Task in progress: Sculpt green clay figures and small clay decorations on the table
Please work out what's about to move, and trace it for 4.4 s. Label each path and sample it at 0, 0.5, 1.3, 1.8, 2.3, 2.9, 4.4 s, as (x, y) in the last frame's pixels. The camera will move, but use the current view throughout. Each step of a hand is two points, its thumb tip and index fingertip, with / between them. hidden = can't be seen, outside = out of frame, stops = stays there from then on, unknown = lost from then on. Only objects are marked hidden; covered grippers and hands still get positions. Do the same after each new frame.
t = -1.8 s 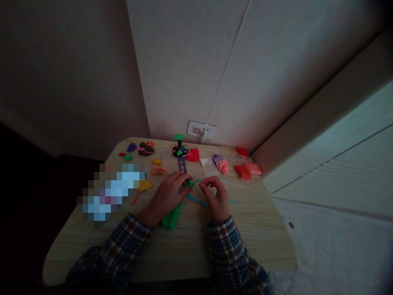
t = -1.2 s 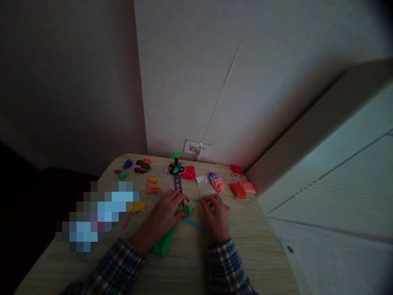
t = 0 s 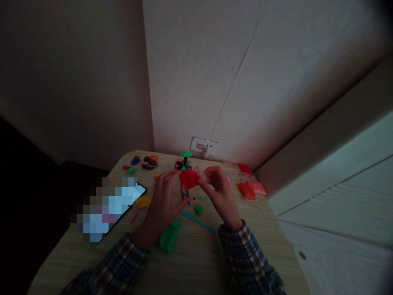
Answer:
bag of red clay: (190, 179) (183, 190) (184, 197) (188, 198) (188, 198) (188, 197) (180, 198)
left hand: (188, 195)/(182, 172) (184, 195)/(185, 181) (182, 195)/(185, 199) (189, 200)/(189, 200) (192, 202)/(190, 199) (193, 200)/(191, 197) (192, 204)/(186, 195)
right hand: (198, 179)/(204, 175) (197, 188)/(193, 190) (192, 194)/(190, 195) (197, 197)/(198, 198) (197, 197)/(200, 199) (198, 190)/(201, 196) (196, 198)/(182, 191)

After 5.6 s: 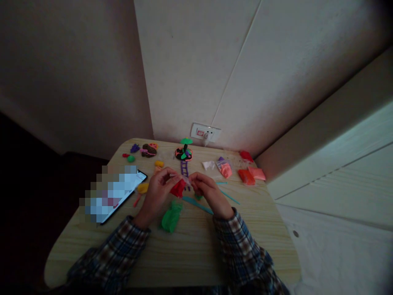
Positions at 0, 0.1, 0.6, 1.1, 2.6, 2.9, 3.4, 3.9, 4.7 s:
bag of red clay: (179, 188) (179, 186) (180, 186) (183, 187) (198, 170) stops
bag of pink clay: (225, 170) (225, 170) (225, 170) (225, 170) (236, 169) (204, 178) (193, 184) (194, 186) (190, 190)
left hand: (182, 176)/(180, 180) (181, 173)/(181, 178) (181, 176)/(181, 181) (184, 179)/(182, 182) (178, 173)/(180, 172) (186, 179)/(188, 173) (191, 187)/(189, 181) (188, 185)/(188, 181) (187, 184)/(185, 186)
right hand: (193, 182)/(189, 183) (194, 182)/(188, 184) (186, 181)/(186, 182) (186, 182)/(189, 184) (231, 166)/(236, 163) (209, 174)/(204, 176) (193, 177)/(193, 183) (193, 178)/(196, 181) (192, 181)/(194, 182)

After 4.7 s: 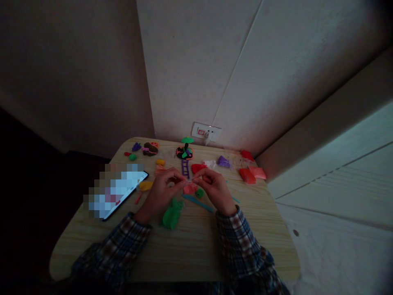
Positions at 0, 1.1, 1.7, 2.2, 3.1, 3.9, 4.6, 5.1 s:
bag of pink clay: (190, 188) (199, 183) (235, 175) (233, 178) hidden (233, 183) hidden hidden
bag of purple clay: (223, 162) (223, 162) (223, 162) (223, 162) (221, 163) (187, 170) (226, 156) (229, 154)
left hand: (187, 182)/(186, 184) (185, 180)/(186, 175) (183, 175)/(183, 178) (184, 175)/(183, 179) (184, 176)/(183, 179) (185, 179)/(180, 185) (186, 180)/(187, 175) (184, 179)/(187, 177)
right hand: (192, 179)/(194, 181) (197, 175)/(203, 180) (236, 165)/(236, 173) (237, 166)/(237, 169) (230, 164)/(228, 164) (190, 178)/(191, 181) (216, 165)/(224, 174) (223, 171)/(219, 162)

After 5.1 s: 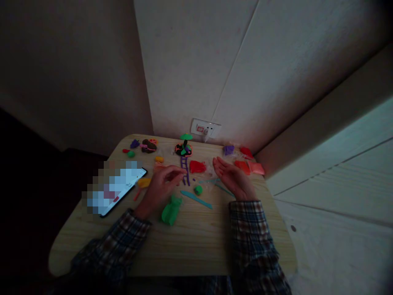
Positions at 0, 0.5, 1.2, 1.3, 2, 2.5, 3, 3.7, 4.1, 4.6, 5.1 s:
small green clay head: (198, 190) (198, 190) (197, 189) (197, 189) (193, 177) (191, 177) stops
left hand: (184, 175)/(186, 174) (187, 179)/(190, 177) (196, 191)/(200, 189) (196, 191)/(200, 187) (194, 181)/(193, 173) (193, 181)/(191, 172) (191, 179)/(191, 171) (191, 180)/(190, 173) (192, 182)/(190, 173) stops
right hand: (222, 168)/(218, 159) (213, 166)/(211, 158) (218, 160)/(215, 163) (216, 164)/(213, 160) (204, 170)/(204, 171) (205, 172)/(210, 174) (202, 173)/(203, 169) (197, 176)/(198, 177) (192, 180)/(191, 177) stops

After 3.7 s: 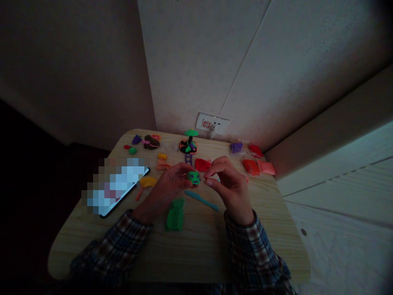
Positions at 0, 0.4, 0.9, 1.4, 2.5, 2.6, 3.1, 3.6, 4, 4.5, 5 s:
left hand: (197, 183)/(195, 174) (199, 184)/(196, 174) (200, 184)/(198, 175) (200, 185)/(197, 174) (200, 185)/(195, 177) (200, 185)/(195, 176) (199, 184)/(195, 176) (200, 183)/(194, 177) (199, 184)/(194, 176) (198, 184)/(192, 174) (197, 184)/(186, 166)
right hand: (205, 179)/(206, 179) (199, 182)/(197, 179) (196, 182)/(196, 180) (198, 180)/(199, 180) (203, 181)/(198, 182) (203, 181)/(198, 181) (203, 180)/(200, 180) (205, 177)/(202, 179) (202, 178)/(200, 179) (201, 177)/(200, 178) (201, 176)/(199, 175)

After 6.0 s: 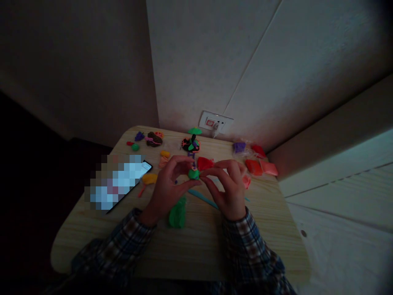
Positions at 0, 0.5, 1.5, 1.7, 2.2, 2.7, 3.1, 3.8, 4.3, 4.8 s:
left hand: (201, 182)/(193, 163) (198, 180)/(191, 171) stops

